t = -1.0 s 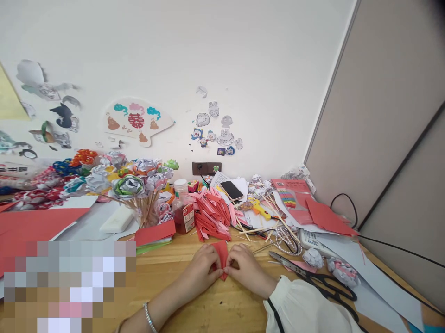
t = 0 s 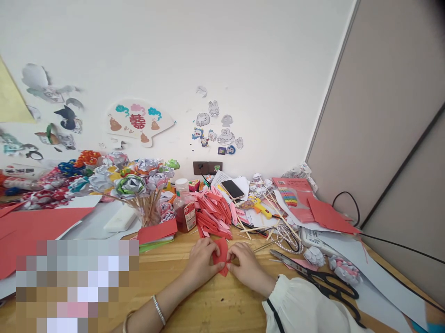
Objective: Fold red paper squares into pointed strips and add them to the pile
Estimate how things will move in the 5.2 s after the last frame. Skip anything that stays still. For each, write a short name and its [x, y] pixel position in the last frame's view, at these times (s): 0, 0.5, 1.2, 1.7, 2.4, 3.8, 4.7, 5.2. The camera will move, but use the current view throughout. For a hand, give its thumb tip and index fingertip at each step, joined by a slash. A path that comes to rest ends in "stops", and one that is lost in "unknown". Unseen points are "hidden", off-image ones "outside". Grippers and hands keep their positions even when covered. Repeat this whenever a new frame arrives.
red paper piece: [222, 255] [221, 255] [217, 268] [223, 252] [224, 260] [224, 253] stops
left hand: [222, 263]/[218, 257] [213, 249]/[212, 246] [212, 256]/[218, 251] [211, 260]/[218, 262] [222, 273]/[221, 276] [222, 266]/[220, 267] [214, 250]/[216, 248] [215, 252]/[222, 249]
right hand: [230, 264]/[228, 261] [224, 273]/[227, 259] [221, 283]/[218, 277] [231, 257]/[229, 262] [229, 278]/[227, 276] [225, 272]/[228, 263] [226, 272]/[228, 261] [234, 253]/[233, 250]

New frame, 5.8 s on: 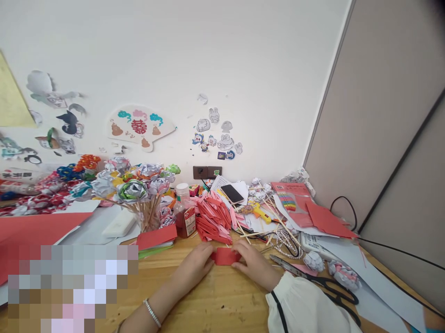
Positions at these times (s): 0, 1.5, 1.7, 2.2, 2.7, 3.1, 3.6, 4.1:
right hand: [234, 265]/[229, 254] [235, 255]/[236, 259] [235, 252]/[236, 257] [227, 259]/[227, 258] [243, 257]/[237, 258] [237, 253]/[236, 253] [235, 254]/[234, 257] [232, 254]/[227, 257]

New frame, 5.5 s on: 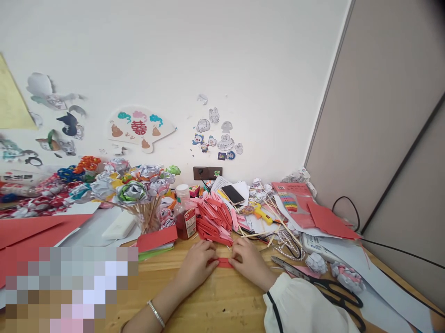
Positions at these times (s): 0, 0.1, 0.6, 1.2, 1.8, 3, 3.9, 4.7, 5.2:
red paper piece: [224, 263] [223, 264] [223, 263] [222, 262] [223, 258] [224, 252] [225, 257] [224, 249] [219, 214]
red paper piece: [157, 239] [157, 239] [157, 239] [157, 239] [157, 239] [157, 239] [157, 239] [157, 239] [167, 235]
left hand: [217, 259]/[218, 262] [217, 260]/[218, 263] [218, 261]/[215, 269] [215, 259]/[213, 261] [216, 257]/[216, 262] [212, 255]/[210, 261] [221, 260]/[221, 273] [210, 251]/[204, 264] [154, 243]/[160, 245]
right hand: [230, 258]/[232, 259] [228, 260]/[230, 260] [228, 263]/[230, 268] [228, 263]/[230, 259] [230, 257]/[229, 261] [233, 250]/[236, 253] [229, 255]/[231, 261] [237, 244]/[240, 253] [225, 219]/[220, 217]

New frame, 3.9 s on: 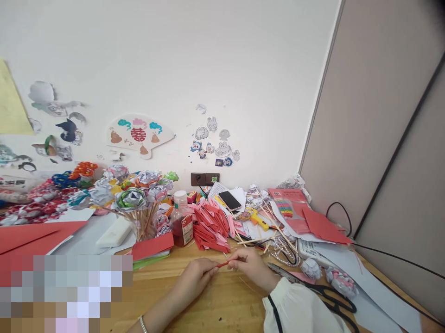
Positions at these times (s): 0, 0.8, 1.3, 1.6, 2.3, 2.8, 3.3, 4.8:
red paper piece: [222, 265] [221, 256] [216, 220] hidden hidden hidden hidden hidden
red paper piece: [153, 246] [153, 246] [163, 242] [164, 243] [163, 241] [218, 279] [220, 268] [225, 265]
left hand: [218, 267]/[218, 281] [207, 258]/[201, 272] [151, 250]/[156, 253] [149, 252]/[156, 253] [149, 246]/[155, 247] [209, 274]/[209, 278] [224, 294]/[228, 289] [224, 296]/[227, 269]
right hand: [227, 262]/[228, 268] [234, 250]/[237, 260] [223, 226]/[218, 223] [232, 241]/[227, 247] [239, 243]/[232, 246] [218, 287]/[216, 273] [233, 269]/[235, 276] [231, 264]/[230, 269]

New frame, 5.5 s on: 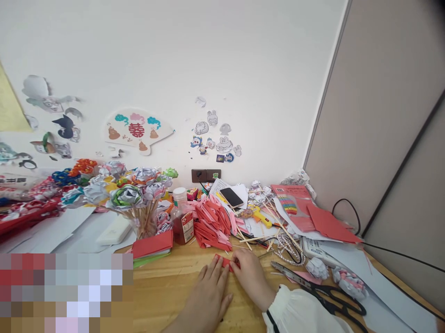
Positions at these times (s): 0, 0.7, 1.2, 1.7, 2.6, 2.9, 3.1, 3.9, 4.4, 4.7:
red paper piece: [227, 263] [226, 262] [227, 263] [231, 267] [221, 274] [223, 272] [225, 273] [226, 269] stops
left hand: [227, 294]/[231, 266] [228, 294]/[231, 267] [229, 295]/[230, 267] [221, 288]/[219, 262] [223, 273]/[223, 283] [221, 283]/[225, 290] [220, 292]/[224, 301] [224, 279]/[224, 283] stops
right hand: [235, 261]/[231, 265] [235, 261]/[231, 265] [234, 263]/[232, 264] [246, 274]/[243, 269] [233, 272]/[225, 281] [228, 282]/[226, 287] [231, 286]/[231, 291] [227, 285]/[228, 285] [229, 277]/[231, 280] [230, 276]/[230, 279]

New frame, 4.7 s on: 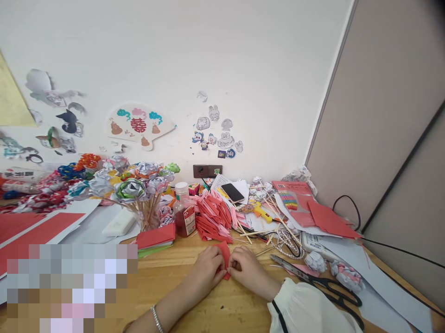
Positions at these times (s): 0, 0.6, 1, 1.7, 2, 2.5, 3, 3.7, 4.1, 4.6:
red paper piece: [225, 258] [227, 259] [226, 258] [224, 265] [226, 264] [229, 259] [229, 264] [231, 261] [228, 269] [225, 271]
left hand: [225, 270]/[224, 272] [224, 272]/[223, 271] [225, 272]/[224, 272] [213, 263]/[227, 258] [219, 274]/[228, 275] [224, 276]/[226, 275] [223, 274]/[227, 281] [229, 269]/[227, 273] [225, 276]/[225, 279] [225, 274]/[224, 280]
right hand: [230, 267]/[230, 270] [234, 285]/[226, 287] [236, 281]/[228, 278] [240, 277]/[236, 278] [240, 268]/[238, 257] [228, 270]/[226, 271] [236, 272]/[234, 276] [234, 274]/[235, 275] [233, 278]/[234, 279] [232, 279]/[232, 281]

